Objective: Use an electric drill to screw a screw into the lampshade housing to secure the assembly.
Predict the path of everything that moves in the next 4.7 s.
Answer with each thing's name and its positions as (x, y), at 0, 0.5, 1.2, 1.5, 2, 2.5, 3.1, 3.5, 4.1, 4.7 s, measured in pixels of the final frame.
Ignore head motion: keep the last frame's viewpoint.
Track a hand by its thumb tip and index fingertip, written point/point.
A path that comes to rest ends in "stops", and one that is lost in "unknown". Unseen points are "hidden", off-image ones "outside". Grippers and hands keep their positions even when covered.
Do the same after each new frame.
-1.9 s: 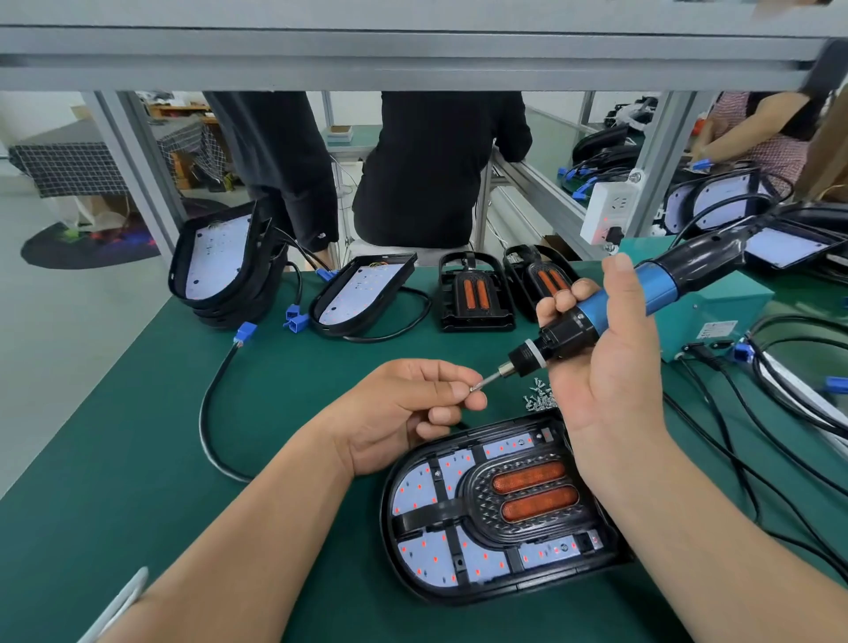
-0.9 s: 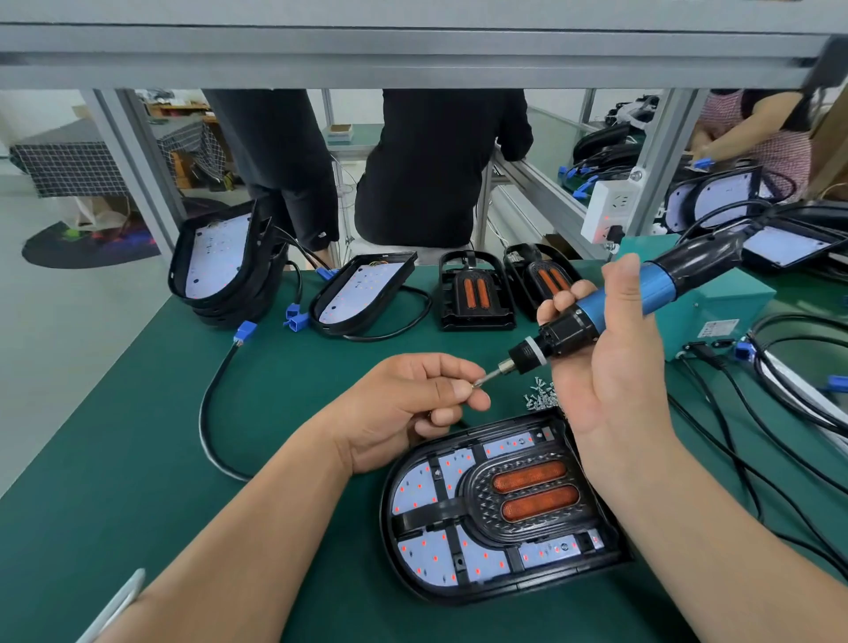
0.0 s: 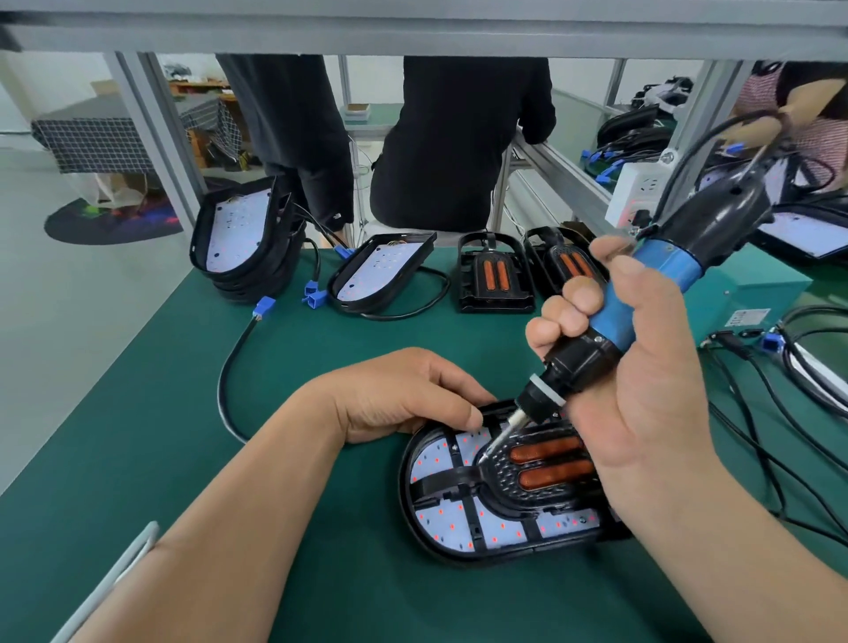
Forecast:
blue and black electric screwdriver: (643, 294) (596, 305) (571, 321) (566, 324) (559, 333) (610, 303) (673, 291) (684, 291) (684, 288) (676, 291)
small silver screw: (482, 460) (486, 496) (479, 524) stops
left hand: (471, 427)/(496, 415) (475, 421)/(498, 412) (481, 426)/(481, 425) (481, 425)/(475, 428) (478, 427)/(471, 428) (482, 407)/(499, 408) (483, 366)/(487, 377) (481, 370)/(501, 368) (492, 388)/(505, 376) (494, 391)/(505, 377)
right hand: (602, 265)/(590, 253) (547, 303)/(535, 281) (509, 351)/(483, 298) (498, 366)/(488, 313) (501, 375)/(483, 329) (557, 298)/(531, 265) (641, 259)/(636, 251) (655, 254)/(654, 255) (662, 247)/(659, 258) (657, 250)/(649, 260)

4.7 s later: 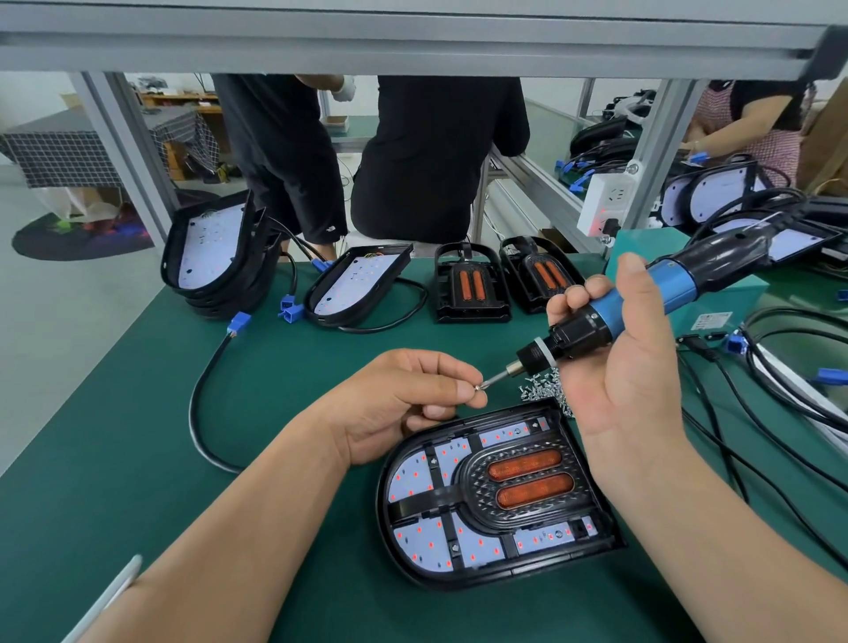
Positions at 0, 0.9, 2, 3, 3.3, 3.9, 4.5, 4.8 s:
blue and black electric screwdriver: (639, 298) (636, 299) (661, 298) (776, 305) (787, 323) (783, 342) (814, 375) (803, 365)
small silver screw: (478, 387) (479, 390) (491, 375) (578, 472) (585, 500) (583, 509) (586, 516) (584, 516)
left hand: (469, 401)/(479, 387) (470, 404)/(479, 392) (471, 403)/(482, 404) (474, 425)/(484, 420) stops
right hand: (618, 260)/(612, 269) (612, 262)/(612, 269) (646, 258)/(628, 274) (702, 284)/(692, 268) (678, 306)/(663, 277) (658, 334)/(635, 293) (652, 361)/(621, 320) (658, 351)/(604, 305)

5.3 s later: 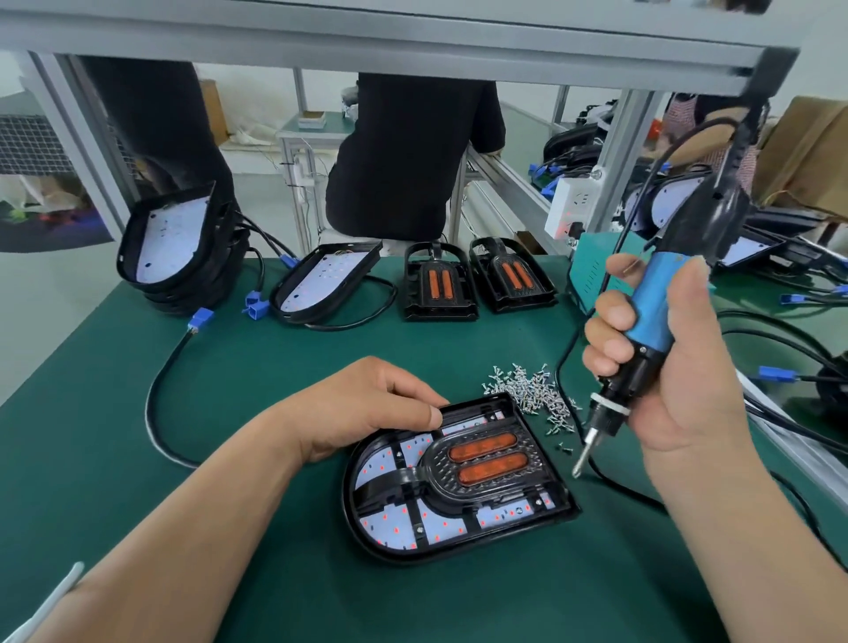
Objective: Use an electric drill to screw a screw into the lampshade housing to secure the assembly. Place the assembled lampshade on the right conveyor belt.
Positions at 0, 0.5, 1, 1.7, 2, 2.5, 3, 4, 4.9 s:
blue and black electric screwdriver: (662, 298) (660, 323) (613, 357) stops
left hand: (437, 423)/(449, 415) (435, 423)/(445, 416) (440, 422)/(448, 414) (442, 391)/(448, 411) (388, 340)/(400, 358) (204, 330)/(196, 341) (209, 351)/(213, 363) (381, 417)/(379, 409) (372, 410)/(366, 417)
right hand: (682, 256)/(609, 269) (628, 320)/(637, 314) (582, 364)/(620, 369) (531, 363)/(524, 355) (484, 433)/(472, 395) (477, 420)/(469, 382) (472, 412)/(461, 368) (457, 402)/(451, 380) (449, 444)/(461, 392)

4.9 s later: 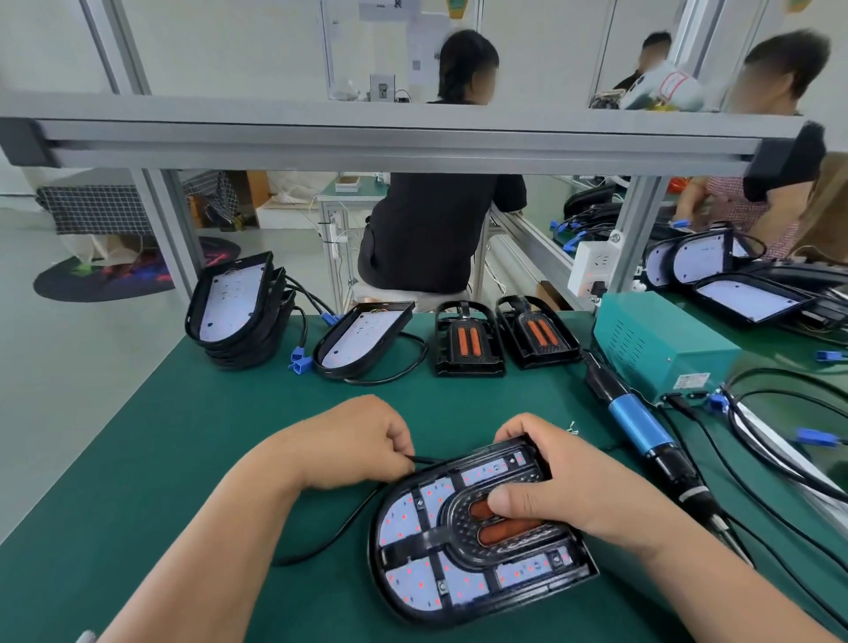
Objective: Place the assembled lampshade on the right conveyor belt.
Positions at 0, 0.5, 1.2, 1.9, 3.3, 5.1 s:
assembled lampshade with orange reflectors and cable: (480, 529) (497, 518) (634, 389) outside outside outside
left hand: (408, 465)/(402, 472) (423, 461)/(420, 458) (411, 402)/(405, 426) (410, 406)/(396, 427) (399, 403)/(398, 427) unknown
right hand: (483, 503)/(493, 450) (507, 488)/(505, 431) (680, 380)/(701, 332) outside outside unknown

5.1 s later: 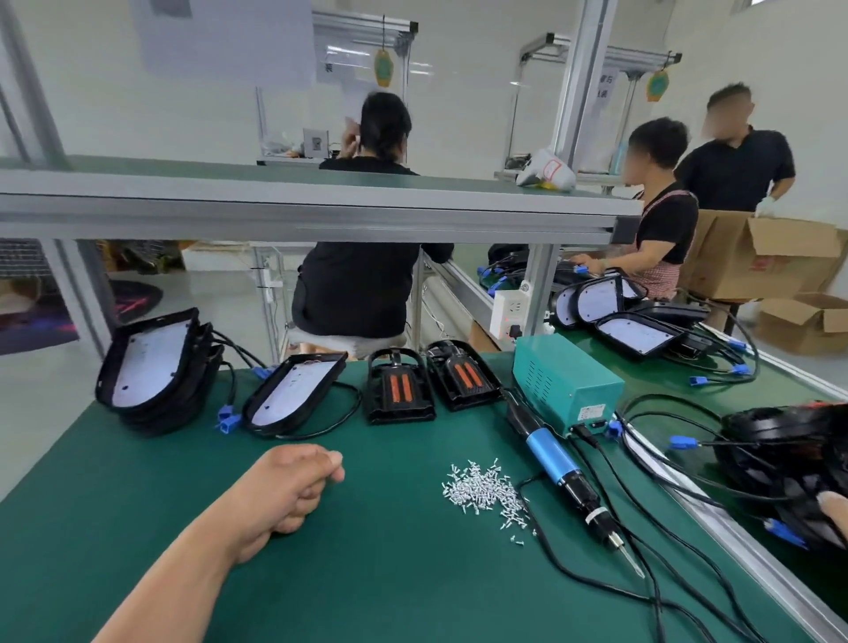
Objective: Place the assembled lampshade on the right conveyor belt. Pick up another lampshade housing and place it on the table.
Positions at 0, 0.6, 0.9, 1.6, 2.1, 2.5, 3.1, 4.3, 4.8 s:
black lampshade housing with white LED board: (150, 363) (150, 363) (150, 363) (150, 363) (153, 363) (154, 359) (220, 304) hidden (443, 424)

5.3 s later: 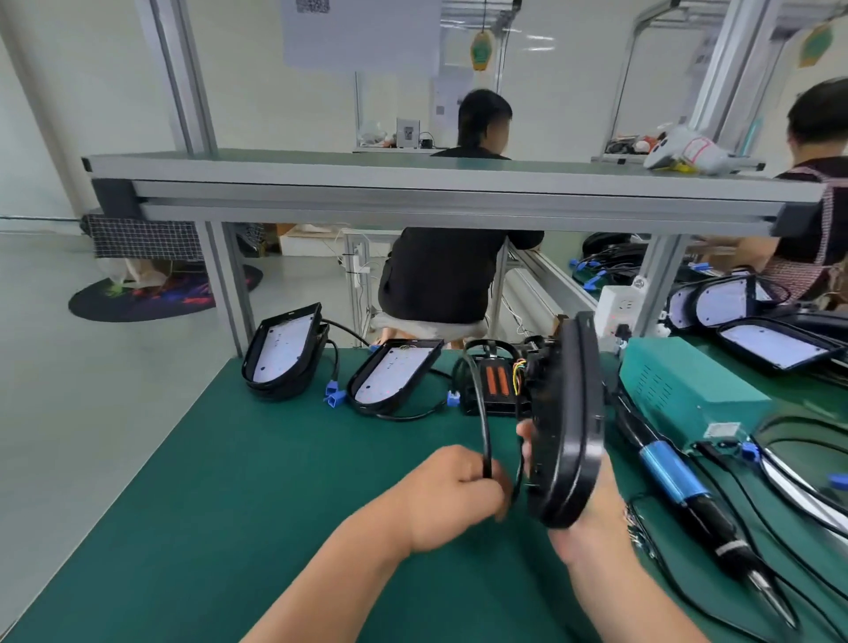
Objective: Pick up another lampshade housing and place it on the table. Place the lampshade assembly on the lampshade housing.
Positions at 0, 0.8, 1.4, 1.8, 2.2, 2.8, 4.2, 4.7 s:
black lampshade housing with white LED board: (563, 422) (464, 467) (420, 533) (416, 545) stops
left hand: (490, 499)/(499, 519) (399, 404)/(404, 455) (398, 507)/(356, 487) (416, 478)/(385, 484) (387, 395)/(385, 433) (378, 417)/(365, 444) (384, 426)/(347, 442) (386, 423)/(377, 445)
right hand: (581, 452)/(569, 459) (496, 453)/(515, 463) (534, 418)/(537, 446) (496, 365)/(513, 370) (462, 371)/(500, 360) (481, 385)/(508, 381) (482, 374)/(505, 379) (492, 361)/(500, 363)

